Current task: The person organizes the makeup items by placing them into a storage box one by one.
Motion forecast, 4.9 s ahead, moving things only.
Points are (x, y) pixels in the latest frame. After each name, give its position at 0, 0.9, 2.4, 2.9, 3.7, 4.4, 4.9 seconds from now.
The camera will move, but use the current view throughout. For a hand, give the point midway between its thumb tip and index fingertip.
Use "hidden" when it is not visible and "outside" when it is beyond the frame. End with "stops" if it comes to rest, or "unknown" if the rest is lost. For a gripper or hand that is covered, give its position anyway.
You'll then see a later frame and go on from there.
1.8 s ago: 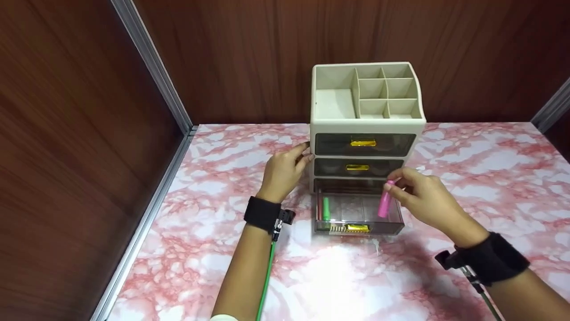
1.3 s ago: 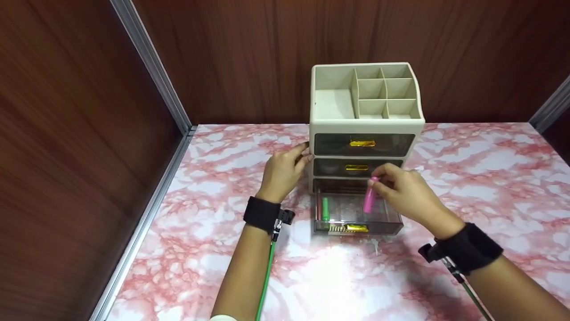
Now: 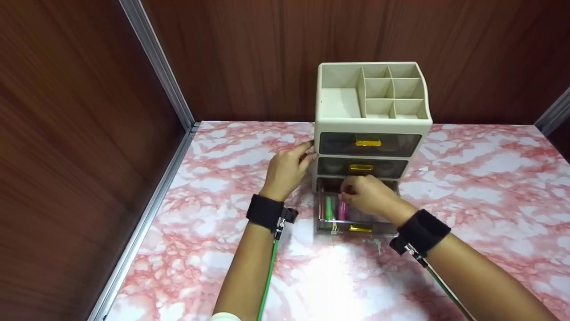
right hand: (345, 193) (340, 198) (339, 201) (338, 201) (352, 194) (403, 165) (423, 150)

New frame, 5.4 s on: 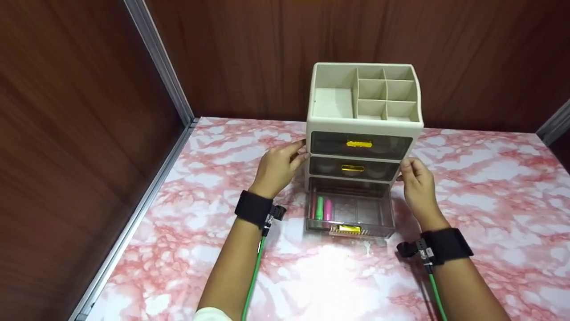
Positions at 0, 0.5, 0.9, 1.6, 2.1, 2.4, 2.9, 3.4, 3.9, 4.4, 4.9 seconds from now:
black lipstick with copper band: hidden (259, 241) (259, 241) (259, 241) (263, 241) (275, 240) (300, 235) (308, 229) (315, 228) (329, 216) (341, 209)
left hand: (312, 146) (297, 150) (288, 173) (274, 220) (276, 229) (288, 223) (314, 219) (318, 212) (325, 218) (335, 213) (330, 200)

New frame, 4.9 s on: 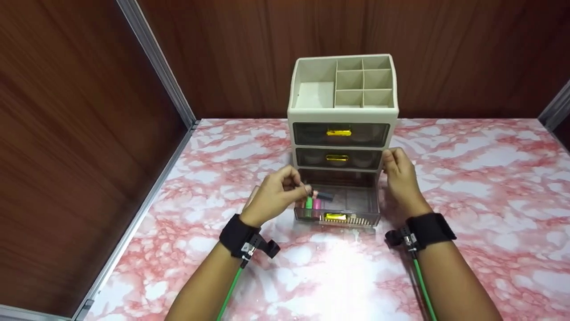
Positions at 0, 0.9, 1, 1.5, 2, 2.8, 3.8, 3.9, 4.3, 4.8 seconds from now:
black lipstick with copper band: (320, 194) (314, 178) (317, 183) (324, 191) (329, 190) (332, 195) hidden hidden hidden (325, 201)
left hand: (310, 187) (320, 183) (323, 183) (334, 184) (341, 181) (343, 195) (336, 206) (337, 205) (342, 201) (336, 195)

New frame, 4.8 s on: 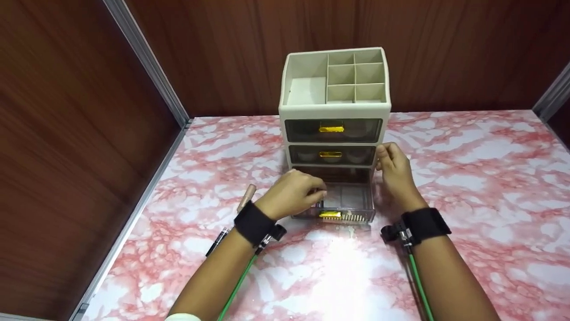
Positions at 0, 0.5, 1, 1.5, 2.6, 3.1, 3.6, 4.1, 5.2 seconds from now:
beige concealer tube: (247, 197) (247, 197) (247, 197) (244, 199) (249, 198) (249, 195) (259, 187) (260, 181) (310, 188)
left hand: (330, 191) (274, 176) (259, 187) (252, 192) (259, 184) (258, 177) (264, 171) (262, 162) (310, 167)

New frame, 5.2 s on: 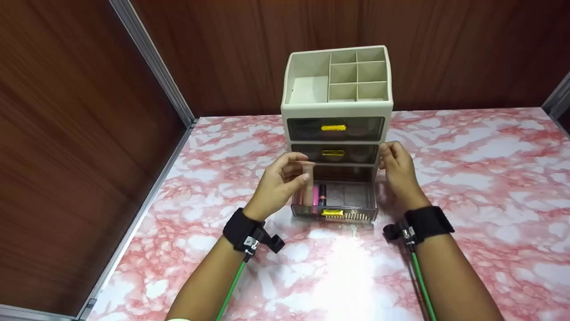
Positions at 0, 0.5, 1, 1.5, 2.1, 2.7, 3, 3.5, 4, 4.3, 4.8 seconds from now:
beige concealer tube: (307, 184) (318, 182) (331, 180) (337, 188) (335, 191) (334, 194) (334, 195) (332, 197) stops
left hand: (312, 165) (326, 166) (340, 164) (348, 173) (347, 177) (345, 180) (344, 180) (343, 182) stops

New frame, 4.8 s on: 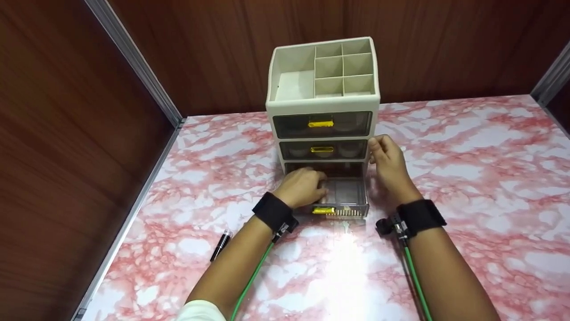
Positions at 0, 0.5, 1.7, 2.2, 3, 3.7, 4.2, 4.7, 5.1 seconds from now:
left hand: (331, 182) (328, 182) (317, 181) (308, 186) (283, 199) (267, 211) (259, 217) (251, 229) (255, 237)

